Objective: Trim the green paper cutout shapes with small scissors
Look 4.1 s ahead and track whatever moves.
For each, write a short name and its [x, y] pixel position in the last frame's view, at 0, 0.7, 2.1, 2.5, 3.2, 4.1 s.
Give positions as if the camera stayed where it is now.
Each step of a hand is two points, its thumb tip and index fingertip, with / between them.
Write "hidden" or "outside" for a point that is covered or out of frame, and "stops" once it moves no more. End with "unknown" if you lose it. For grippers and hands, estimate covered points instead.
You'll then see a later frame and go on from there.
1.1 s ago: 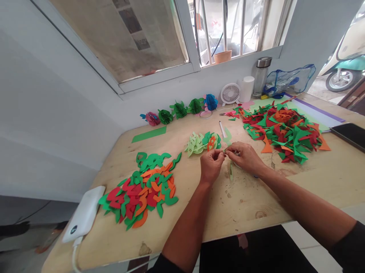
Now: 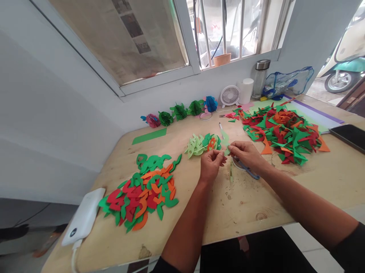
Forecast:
light green ring-shaped paper cutout: [225, 143] [226, 151] [220, 149] [221, 151] [219, 149] [218, 150]
left hand: [225, 153]/[224, 157] [226, 155]/[224, 159] [224, 152]/[220, 147] [222, 150]/[221, 149] [223, 151]/[220, 149] [217, 151]/[220, 148]
right hand: [228, 147]/[231, 156] [230, 148]/[230, 153] [223, 155]/[225, 159] [223, 156]/[226, 160] [222, 157]/[225, 160] [223, 154]/[226, 159]

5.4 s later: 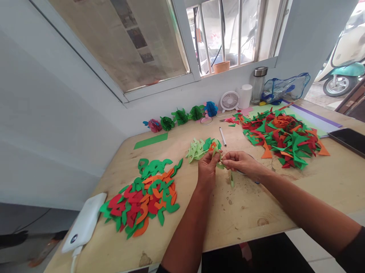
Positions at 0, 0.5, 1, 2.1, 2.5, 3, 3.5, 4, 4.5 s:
light green ring-shaped paper cutout: [219, 162] [221, 164] [226, 164] [214, 163] [218, 164] [219, 161] [216, 156] [220, 156] [222, 159]
small blue-handled scissors: [250, 178] [250, 178] [250, 178] [250, 178] [242, 173] [238, 158] [230, 155] [229, 149] [228, 152]
left hand: [220, 153]/[221, 154] [224, 156]/[224, 162] [229, 158]/[226, 165] [218, 154]/[214, 154] [219, 158]/[212, 147] [220, 158]/[211, 145] [217, 158]/[212, 147] [222, 155]/[221, 151] [224, 155]/[223, 157]
right hand: [222, 163]/[224, 167] [226, 153]/[224, 154] [226, 154]/[229, 158] [364, 235]/[344, 213] [247, 168]/[246, 161] [241, 161]/[238, 158] [228, 150]/[226, 154] [230, 155]/[225, 157] [229, 157]/[222, 155]

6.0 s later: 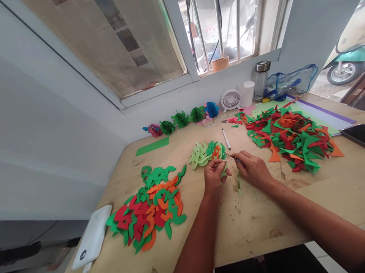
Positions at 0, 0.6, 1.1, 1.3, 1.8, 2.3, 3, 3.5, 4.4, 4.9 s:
light green ring-shaped paper cutout: [225, 170] [225, 169] [233, 170] [234, 170] [235, 171] [234, 171] [234, 168] [228, 160] [229, 163] [233, 169]
small blue-handled scissors: [234, 158] [241, 160] [242, 162] [243, 163] [245, 166] [245, 166] [245, 166] hidden hidden hidden
left hand: [226, 161]/[223, 163] [227, 161]/[225, 163] [233, 163]/[231, 165] [234, 164]/[232, 166] [234, 164]/[233, 166] [233, 165]/[233, 166] [231, 165]/[233, 164] [229, 162]/[228, 157] [234, 166]/[232, 160] [233, 165]/[234, 164]
right hand: [237, 161]/[230, 158] [243, 163]/[240, 158] [235, 163]/[231, 165] [235, 165]/[231, 166] [235, 164]/[233, 165] [236, 164]/[235, 167] [238, 161]/[238, 163] [234, 161]/[236, 163] [234, 165]/[234, 167] [236, 165]/[235, 167]

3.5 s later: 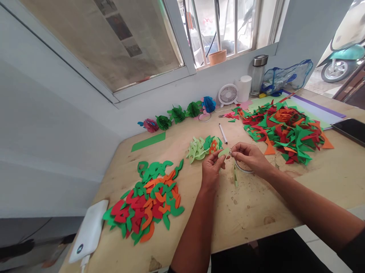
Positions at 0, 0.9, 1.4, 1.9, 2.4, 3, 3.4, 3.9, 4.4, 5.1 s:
light green ring-shaped paper cutout: [225, 153] [226, 156] [230, 162] [229, 171] stops
left hand: [226, 155]/[225, 150] [231, 158]/[229, 153] [230, 157]/[231, 157] [228, 158]/[229, 158] stops
right hand: [231, 153]/[233, 155] [231, 158]/[231, 160] [233, 158]/[231, 159] [234, 160]/[233, 162] [234, 159]/[232, 161] [235, 160]/[232, 161] [234, 160]/[233, 161] [234, 161]/[232, 161] [234, 156]/[231, 157] [232, 157]/[234, 161]

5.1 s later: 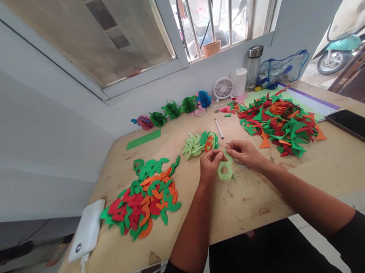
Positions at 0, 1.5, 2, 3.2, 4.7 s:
light green ring-shaped paper cutout: [225, 168] [225, 165] [224, 165] [213, 158] [204, 157]
left hand: [224, 152]/[224, 155] [228, 155]/[225, 159] [229, 155]/[225, 159] [214, 151]/[209, 147] [198, 150]/[194, 146]
right hand: [227, 152]/[229, 155] [227, 145]/[230, 153] [226, 149]/[230, 155] [234, 146]/[235, 144] [223, 159]/[220, 151]

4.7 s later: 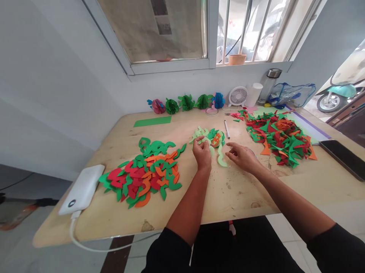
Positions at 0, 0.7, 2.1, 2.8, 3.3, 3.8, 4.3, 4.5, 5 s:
small blue-handled scissors: hidden [241, 150] [275, 144] [266, 143] [268, 141] [260, 136] [252, 143] stops
thin roll of white tape: [243, 157] [243, 157] [244, 149] [244, 147] [240, 148] [235, 142] [237, 142] stops
left hand: [208, 141]/[204, 138] [218, 144]/[215, 140] [244, 161]/[247, 161] [243, 157]/[246, 155] [240, 153]/[244, 146] [232, 148]/[234, 142] [233, 149]/[235, 143] stops
right hand: [228, 155]/[225, 148] [248, 154]/[244, 149] [269, 141]/[266, 142] [260, 145]/[260, 147] [259, 143]/[258, 146] [259, 137]/[250, 139] [254, 139]/[243, 148] stops

